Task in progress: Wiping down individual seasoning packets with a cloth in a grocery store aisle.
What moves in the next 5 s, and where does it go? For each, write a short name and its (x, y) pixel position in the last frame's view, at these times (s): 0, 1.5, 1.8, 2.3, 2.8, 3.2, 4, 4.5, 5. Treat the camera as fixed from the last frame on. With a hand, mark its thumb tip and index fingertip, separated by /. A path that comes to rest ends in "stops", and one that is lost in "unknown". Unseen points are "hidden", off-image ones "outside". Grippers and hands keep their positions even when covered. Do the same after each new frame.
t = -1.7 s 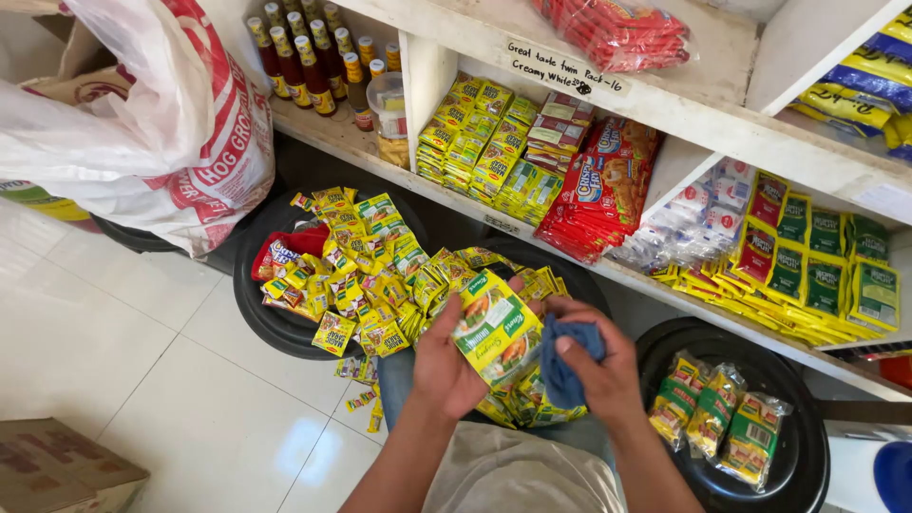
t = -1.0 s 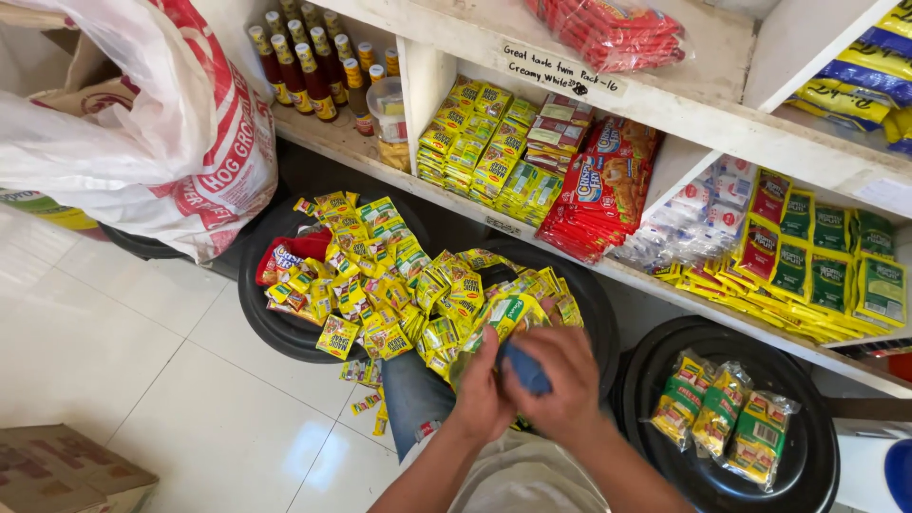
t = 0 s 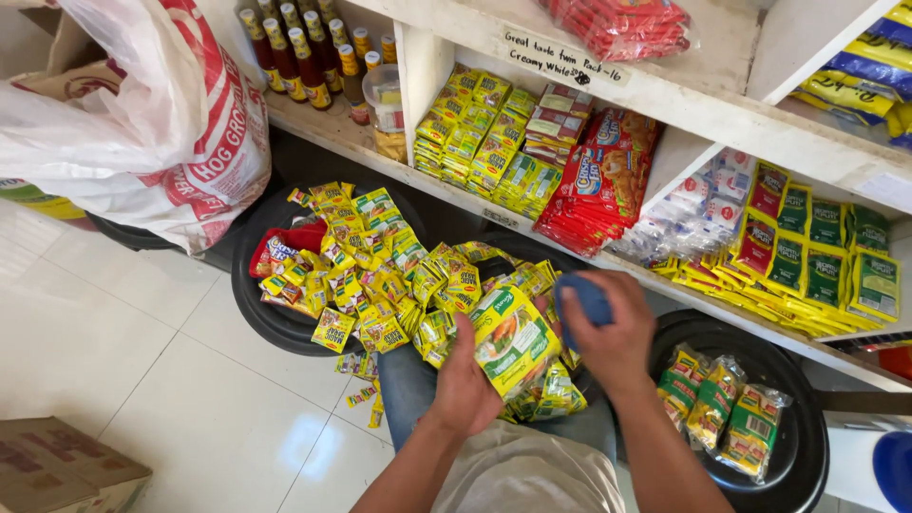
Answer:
blue cloth: (581, 305) (555, 319) (544, 330) (576, 304) (578, 338) (520, 380) (525, 363) (558, 320) (575, 378)
strip of yellow-green Knorr seasoning packets: (512, 341) (503, 332) (498, 331) (505, 340) (521, 339) (506, 318) (487, 318) (499, 331) (511, 326)
left hand: (455, 314)/(531, 301) (471, 330)/(518, 306) (463, 325)/(510, 326) (508, 364)/(518, 312) (481, 305)/(550, 302) (489, 317)/(522, 312) (475, 317)/(505, 291) (473, 311)/(525, 293) (448, 294)/(516, 280)
right hand: (567, 295)/(580, 277) (536, 310)/(552, 291) (521, 326)/(535, 305) (559, 297)/(577, 278) (557, 334)/(580, 314) (508, 381)/(516, 352) (511, 358)/(517, 335) (544, 316)/(552, 295) (572, 354)/(571, 342)

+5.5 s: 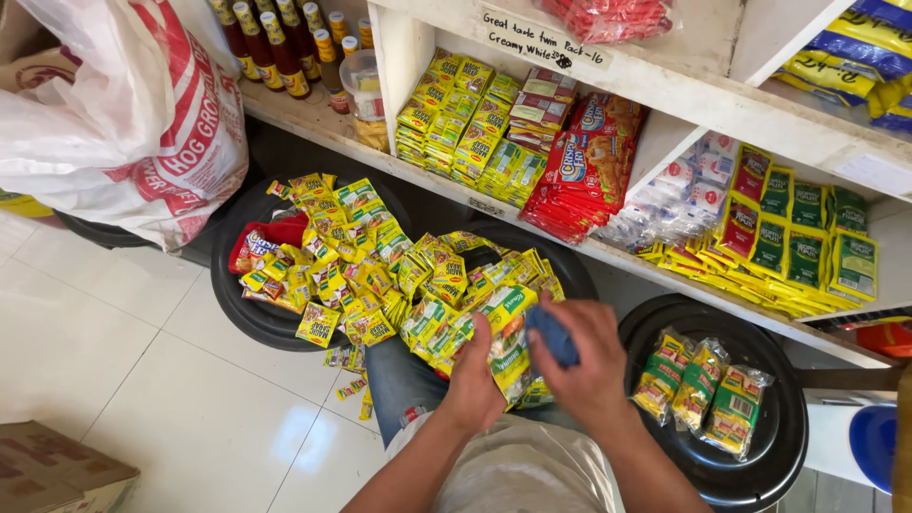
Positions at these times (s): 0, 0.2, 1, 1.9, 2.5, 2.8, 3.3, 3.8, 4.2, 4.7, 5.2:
blue cloth: (550, 335) (528, 348) (512, 370) (530, 336) (551, 338) (514, 365) (538, 312) (533, 312) (537, 312) (547, 337) (589, 319)
strip of yellow-green Knorr seasoning packets: (502, 333) (498, 320) (499, 316) (496, 336) (501, 325) (495, 316) (501, 340) (499, 339) (505, 345) (497, 326) (516, 329)
left hand: (478, 317)/(533, 305) (468, 315)/(529, 321) (459, 317)/(524, 318) (465, 323)/(521, 306) (471, 326)/(515, 289) (453, 302)/(526, 286) (462, 328)/(523, 305) (466, 326)/(523, 310) (481, 323)/(524, 304) (453, 305)/(501, 273) (466, 304)/(508, 273)
right hand: (532, 335)/(545, 300) (510, 349)/(523, 321) (490, 374)/(495, 348) (513, 334)/(518, 310) (534, 338)/(546, 312) (494, 368)/(502, 339) (526, 313)/(531, 286) (519, 311)/(526, 287) (523, 310)/(533, 285) (532, 333)/(543, 312) (573, 317)/(588, 296)

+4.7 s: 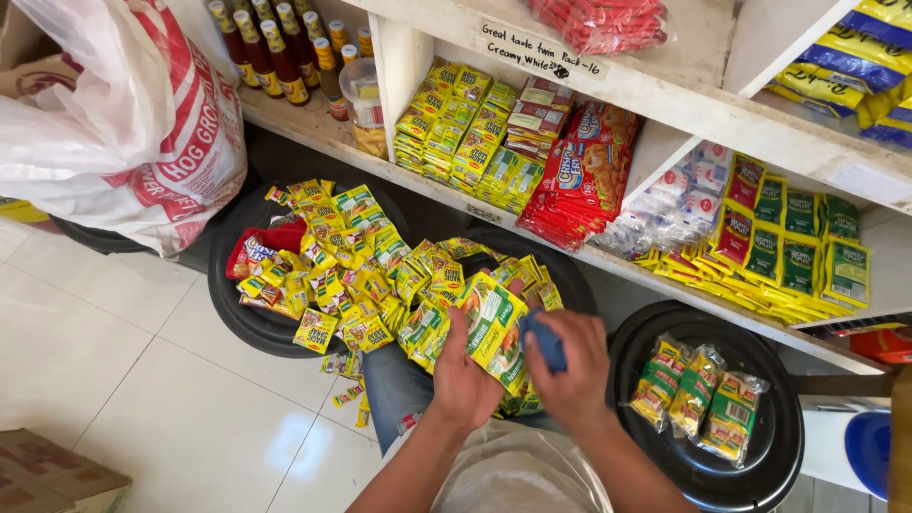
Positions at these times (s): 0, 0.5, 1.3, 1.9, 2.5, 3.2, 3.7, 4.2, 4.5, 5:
blue cloth: (543, 342) (584, 324) (616, 439) (552, 344) (547, 347) (536, 367) (555, 324) (564, 300) (584, 358) (546, 371)
strip of yellow-green Knorr seasoning packets: (493, 331) (512, 334) (559, 398) (531, 335) (518, 344) (522, 320) (522, 356) (523, 361) (495, 332) (501, 309)
left hand: (450, 310)/(497, 278) (462, 309)/(504, 279) (570, 471)/(534, 330) (501, 316)/(552, 294) (491, 319)/(544, 306) (494, 325)/(525, 300) (504, 347)/(523, 315) (497, 341)/(537, 314) (443, 292)/(507, 280) (483, 318)/(503, 311)
right hand: (528, 338)/(539, 317) (569, 322)/(583, 301) (593, 395)/(582, 394) (526, 359)/(547, 317) (531, 342)/(540, 320) (517, 363)/(523, 342) (537, 317)/(544, 301) (556, 292)/(565, 278) (593, 336)/(593, 324) (539, 347)/(546, 335)

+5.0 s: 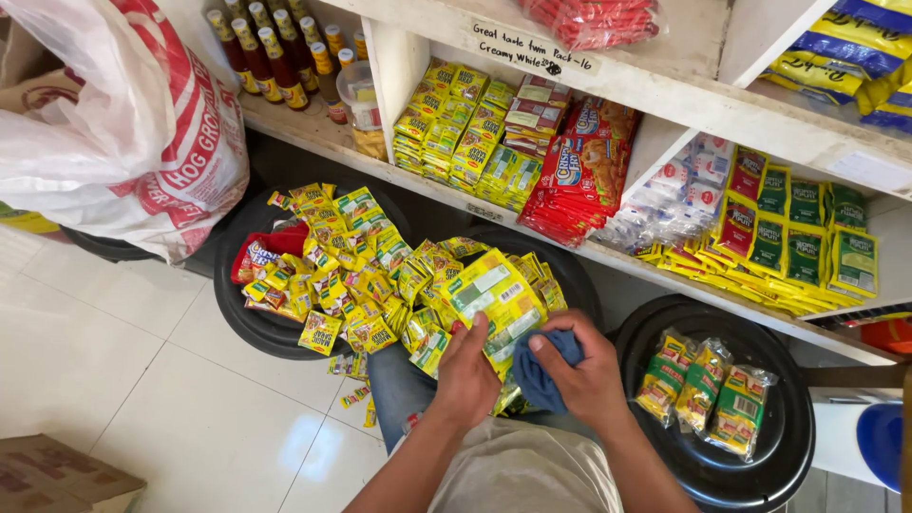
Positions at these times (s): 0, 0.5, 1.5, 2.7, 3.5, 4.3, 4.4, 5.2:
blue cloth: (544, 370) (530, 349) (592, 317) (532, 373) (592, 402) (535, 360) (538, 351) (534, 361)
strip of yellow-green Knorr seasoning packets: (497, 311) (497, 305) (497, 310) (490, 298) (540, 353) (515, 307) (506, 307) (505, 309)
left hand: (480, 320)/(499, 312) (478, 324)/(513, 312) (468, 323)/(509, 298) (448, 304)/(507, 286) (488, 312)/(548, 315) (490, 321)/(522, 354) (485, 318)/(546, 307) (487, 320)/(543, 314)
right hand: (536, 347)/(543, 335) (511, 342)/(520, 322) (595, 302)/(603, 287) (501, 386)/(509, 368) (588, 368)/(582, 367) (515, 374)/(525, 347) (528, 355)/(537, 332) (520, 365)/(524, 348)

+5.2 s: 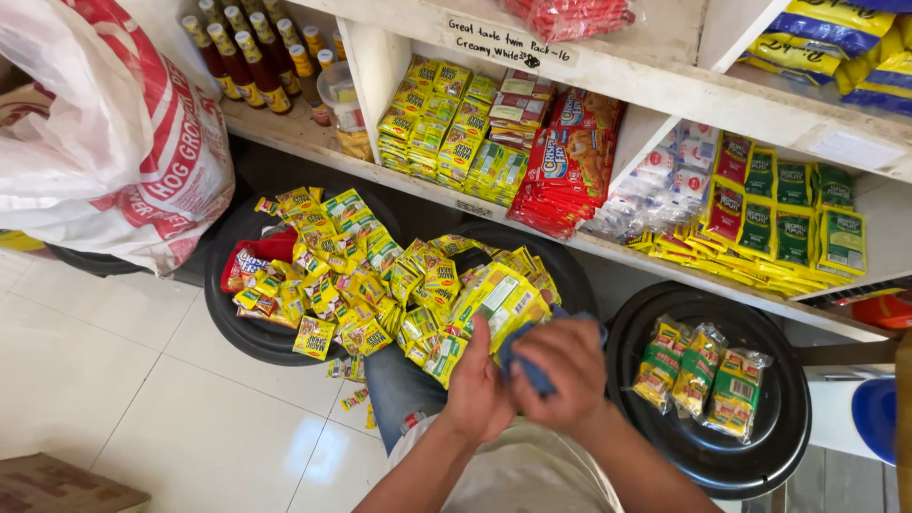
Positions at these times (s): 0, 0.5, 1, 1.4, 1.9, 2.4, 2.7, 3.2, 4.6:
blue cloth: (527, 359) (569, 373) (547, 372) (516, 380) (524, 369) (542, 351) (588, 372) (573, 405) (520, 372)
strip of yellow-green Knorr seasoning packets: (497, 308) (503, 323) (496, 329) (482, 313) (486, 323) (491, 330) (502, 332) (517, 351) (496, 319)
left hand: (479, 320)/(536, 311) (443, 287)/(508, 273) (488, 323)/(524, 299) (469, 315)/(519, 293) (463, 315)/(509, 289) (466, 320)/(513, 293) (448, 294)/(516, 280) (518, 351)/(532, 302) (472, 321)/(531, 317)
right hand: (514, 363)/(517, 347) (573, 352)/(571, 346) (526, 381)/(542, 341) (490, 387)/(492, 365) (508, 358)/(509, 342) (521, 341)/(529, 326) (597, 356)/(592, 348) (559, 378)/(559, 371) (500, 383)/(501, 364)

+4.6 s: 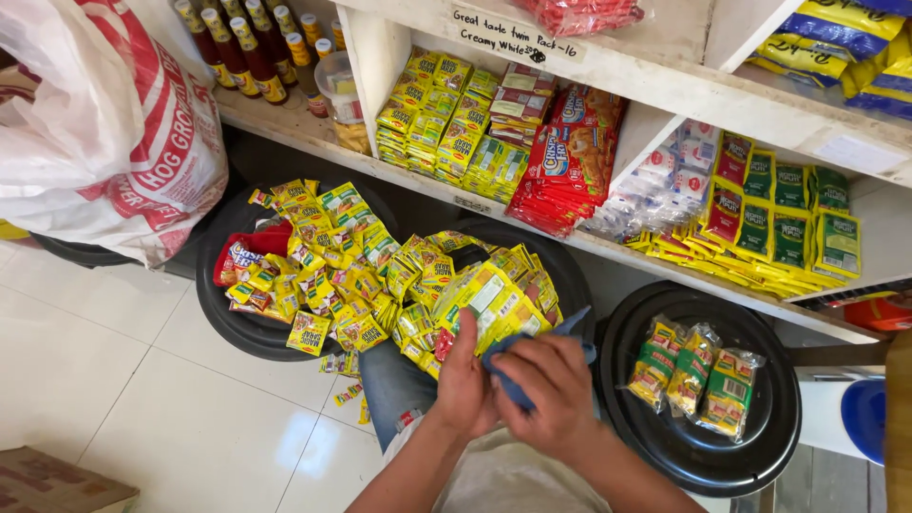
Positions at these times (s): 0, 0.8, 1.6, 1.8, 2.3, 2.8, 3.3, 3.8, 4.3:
blue cloth: (516, 365) (559, 355) (512, 368) (535, 341) (553, 321) (559, 372) (512, 379) (505, 384) (567, 382)
strip of yellow-green Knorr seasoning packets: (492, 311) (495, 332) (487, 322) (494, 336) (498, 338) (490, 338) (493, 327) (493, 329) (494, 339)
left hand: (468, 313)/(528, 309) (465, 318)/(515, 304) (472, 318)/(526, 318) (473, 322)/(522, 308) (469, 321)/(518, 309) (419, 284)/(495, 278) (463, 308)/(502, 286) (453, 311)/(501, 291) (437, 291)/(503, 282)
right hand: (496, 376)/(497, 356) (561, 333)/(564, 321) (493, 381)/(497, 360) (522, 337)/(528, 321) (543, 317)/(548, 301) (552, 336)/(544, 330) (490, 381)/(498, 364) (487, 375)/(493, 359) (565, 350)/(557, 351)

